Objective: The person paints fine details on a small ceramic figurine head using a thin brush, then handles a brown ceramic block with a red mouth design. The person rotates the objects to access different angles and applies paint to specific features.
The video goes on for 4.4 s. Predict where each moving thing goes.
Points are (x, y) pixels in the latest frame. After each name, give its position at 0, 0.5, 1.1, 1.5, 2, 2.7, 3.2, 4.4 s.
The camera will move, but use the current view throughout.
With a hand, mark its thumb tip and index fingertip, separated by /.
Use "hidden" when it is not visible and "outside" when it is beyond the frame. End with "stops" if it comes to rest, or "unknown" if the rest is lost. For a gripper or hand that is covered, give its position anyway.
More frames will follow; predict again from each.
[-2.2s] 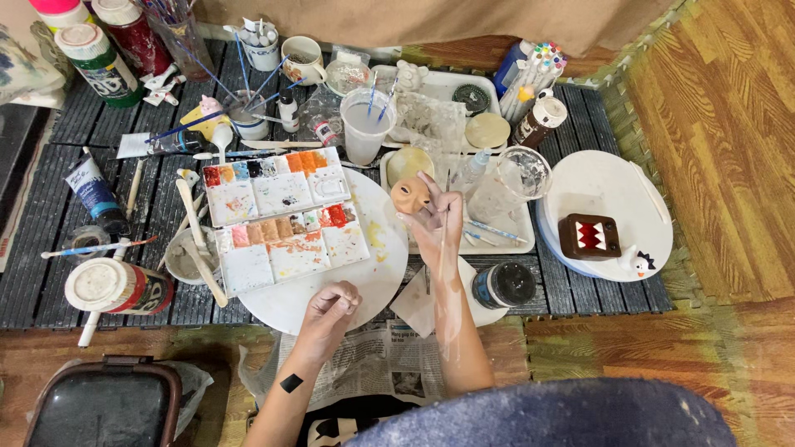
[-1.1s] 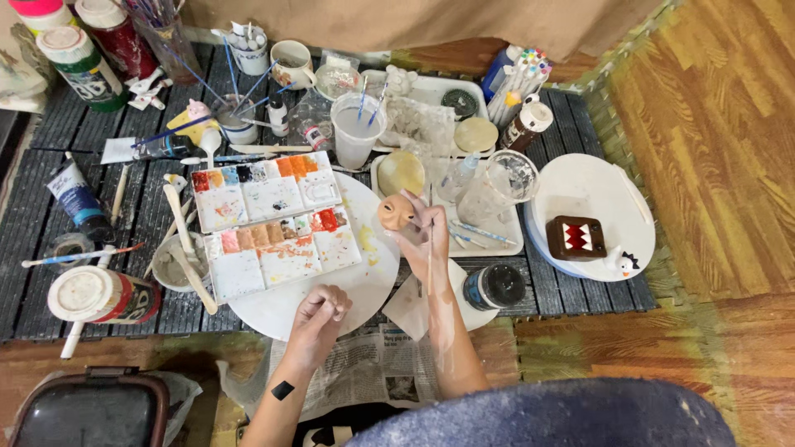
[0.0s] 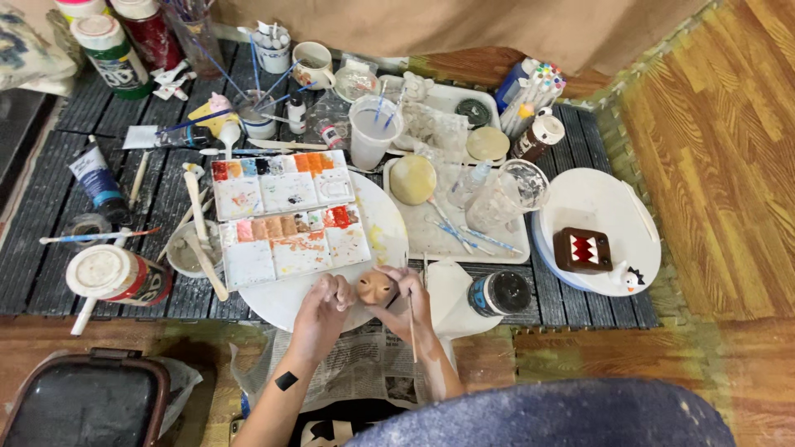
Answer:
small tan ceramic figurine head: (374, 288) (369, 284) (371, 282) (371, 282) (382, 273) (382, 275) stops
thin wooden detail brush: (411, 310) (406, 307) (461, 309) (407, 302) (416, 294) stops
left hand: (323, 281)/(327, 300) (296, 292)/(299, 302) (303, 294)/(310, 309) (332, 297)/(335, 302) (336, 303)/(326, 302) (315, 290)/(323, 286) (310, 287)/(307, 280) (338, 300)/(330, 294)
right hand: (365, 306)/(399, 290) (367, 307)/(398, 290) (433, 289)/(453, 289) (373, 306)/(402, 282) (380, 295)/(410, 278) (382, 296)/(413, 281) (378, 297)/(407, 282) (380, 302)/(407, 286)

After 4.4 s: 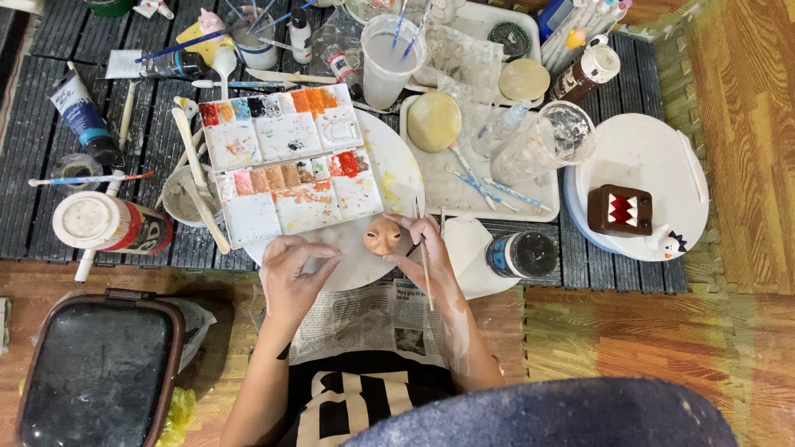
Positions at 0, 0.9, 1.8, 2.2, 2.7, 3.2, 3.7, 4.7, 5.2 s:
small tan ceramic figurine head: (383, 236) (383, 237) (380, 241) (376, 244) (373, 245) stops
thin wooden detail brush: (424, 255) (423, 255) (424, 261) (424, 267) (474, 254) (457, 250) (453, 248) stops
left hand: (339, 258)/(330, 252) (324, 259)/(316, 265) (387, 270)/(369, 216) (380, 266)/(362, 220) (374, 266)/(363, 226) stops
right hand: (385, 258)/(414, 243) (382, 260)/(415, 243) (383, 258)/(416, 245) (386, 264)/(407, 248) (454, 243)/(435, 243) (419, 248)/(420, 247) stops

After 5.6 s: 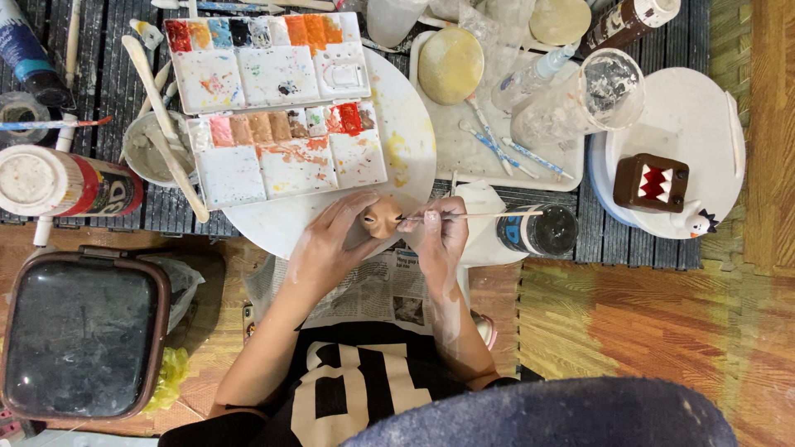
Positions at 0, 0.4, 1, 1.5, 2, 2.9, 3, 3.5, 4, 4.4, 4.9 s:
small tan ceramic figurine head: (383, 217) (379, 217) (375, 227) stops
thin wooden detail brush: (471, 215) (485, 212) (487, 222) (483, 220) (468, 218) (453, 236) stops
left hand: (382, 239)/(371, 195) (380, 239)/(370, 194) (371, 252)/(367, 204) (370, 248)/(355, 206) (375, 250)/(366, 206) stops
right hand: (430, 210)/(429, 210) (464, 203)/(456, 203) (458, 205)/(456, 206) (463, 206)/(457, 205) (454, 214)/(448, 213) (412, 234)/(416, 230) (411, 237)/(414, 231) (410, 237)/(412, 232) (408, 238)/(413, 232) (411, 237)/(415, 231) (423, 230)/(424, 228)

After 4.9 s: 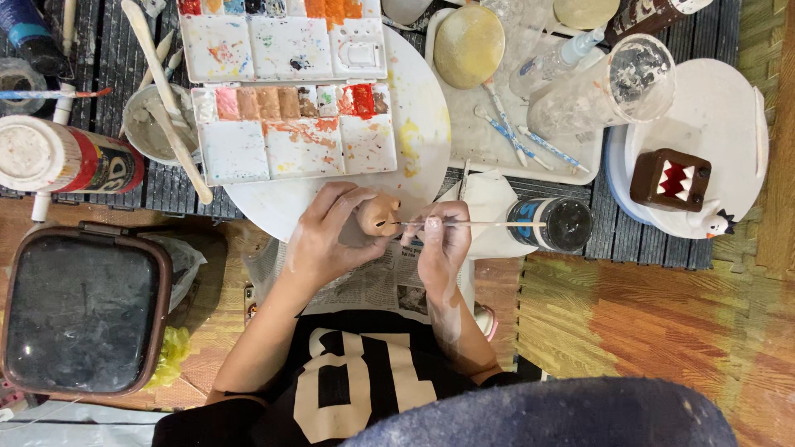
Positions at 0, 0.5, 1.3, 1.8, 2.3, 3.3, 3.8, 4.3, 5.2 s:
right hand: (431, 218)/(432, 215) (424, 221)/(427, 217) stops

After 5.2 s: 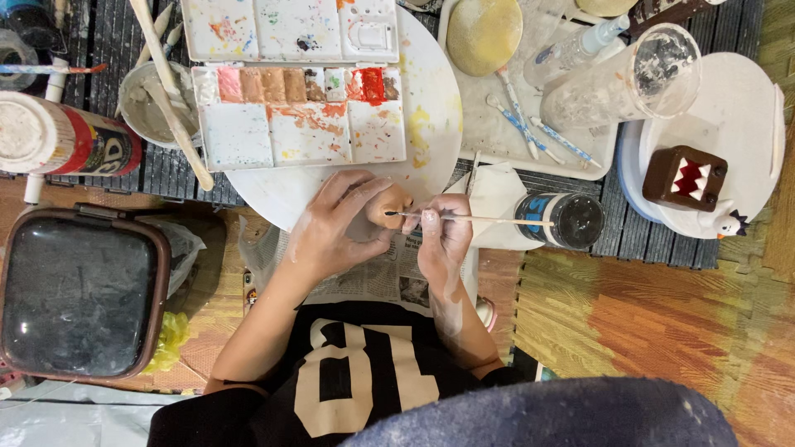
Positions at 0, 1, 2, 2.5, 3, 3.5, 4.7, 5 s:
small tan ceramic figurine head: (389, 206) (390, 205) (353, 201) (358, 194) (358, 194) (353, 195) (333, 184) (344, 195)
thin wooden detail brush: (473, 219) (474, 223) (522, 225) (525, 225) (533, 220) (533, 214) (516, 213) (520, 208)
left hand: (385, 231)/(384, 182) (386, 229)/(383, 180) (365, 222)/(337, 178) (321, 226)/(293, 192) (308, 210)/(285, 189) (364, 212)/(332, 163) (339, 200)/(314, 167) (334, 209)/(327, 171)
right hand: (427, 211)/(429, 208) (426, 214)/(431, 209) (494, 213)/(492, 205) (497, 200)/(501, 195) (524, 203)/(526, 200) (534, 208)/(531, 195) (507, 202)/(509, 194) (514, 202)/(518, 194)

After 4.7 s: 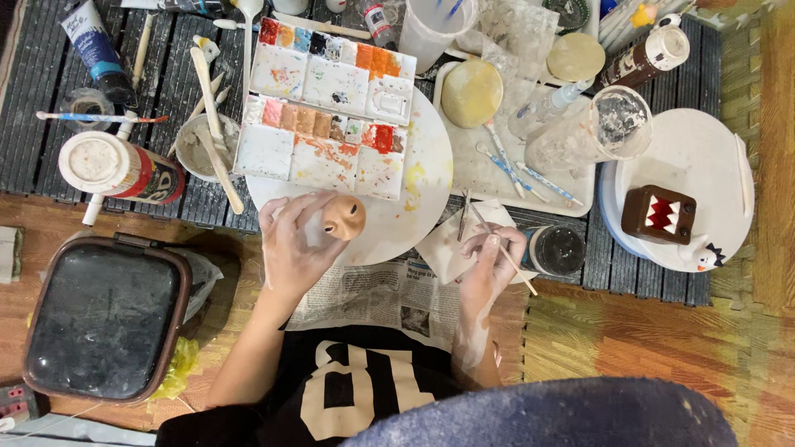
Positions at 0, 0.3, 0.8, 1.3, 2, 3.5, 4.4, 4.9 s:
small tan ceramic figurine head: (343, 217) (352, 227) (353, 228) (294, 204) (301, 195) (239, 161) (260, 162) (323, 162)
thin wooden detail brush: (502, 247) (506, 243) (513, 250) (466, 199) (491, 160) outside hidden hidden
left hand: (347, 232)/(328, 200) (343, 240)/(339, 204) (356, 246)/(335, 206) (306, 213)/(271, 190) (317, 209)/(284, 178) (261, 180)/(208, 145) (280, 188)/(214, 137) (337, 191)/(275, 135)
right hand: (493, 236)/(495, 230) (499, 237)/(503, 231) (514, 246)/(510, 244) (467, 199)/(457, 191) (494, 161)/(484, 156) outside (296, 14)/outside (377, 135)/(335, 129)

